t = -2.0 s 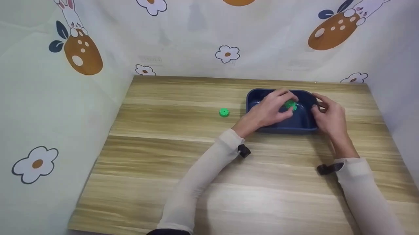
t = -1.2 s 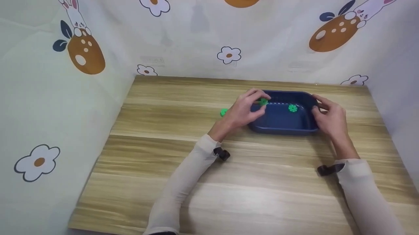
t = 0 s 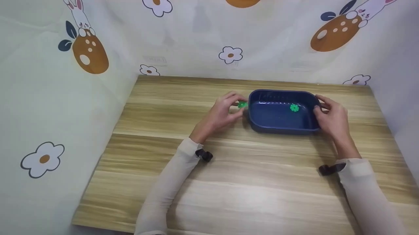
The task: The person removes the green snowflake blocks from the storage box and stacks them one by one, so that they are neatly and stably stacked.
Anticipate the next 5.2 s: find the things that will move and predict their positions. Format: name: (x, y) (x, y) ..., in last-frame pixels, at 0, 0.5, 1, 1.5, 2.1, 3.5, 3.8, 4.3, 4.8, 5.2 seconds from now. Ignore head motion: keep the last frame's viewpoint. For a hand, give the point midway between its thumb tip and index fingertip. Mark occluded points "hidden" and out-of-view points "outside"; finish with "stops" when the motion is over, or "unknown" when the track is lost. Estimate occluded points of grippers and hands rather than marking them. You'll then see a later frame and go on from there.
green snowflake block: (242, 104) (228, 107) (227, 110) stops
left hand: (242, 107) (229, 110) (226, 114) (227, 115) (227, 114) (228, 112) (229, 104) (242, 104) (262, 105) (279, 104)

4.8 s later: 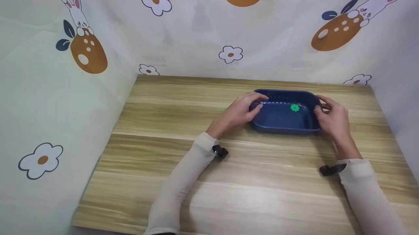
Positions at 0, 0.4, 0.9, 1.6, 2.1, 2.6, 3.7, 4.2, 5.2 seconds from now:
green snowflake block: (295, 108) (295, 108) (295, 108) (293, 111) (292, 113) (292, 115) hidden (291, 111) (258, 101)
left hand: (263, 105) (280, 104) (294, 109) (295, 116) (292, 117) (290, 115) (293, 111) (296, 112) (260, 104)

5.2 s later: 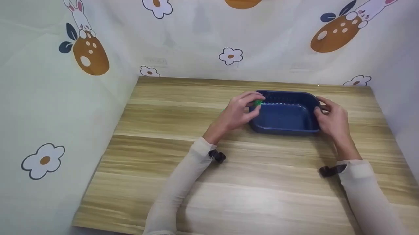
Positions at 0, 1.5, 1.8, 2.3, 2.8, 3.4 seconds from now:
green snowflake block: (258, 102) (227, 111) stops
left hand: (260, 105) (227, 113) stops

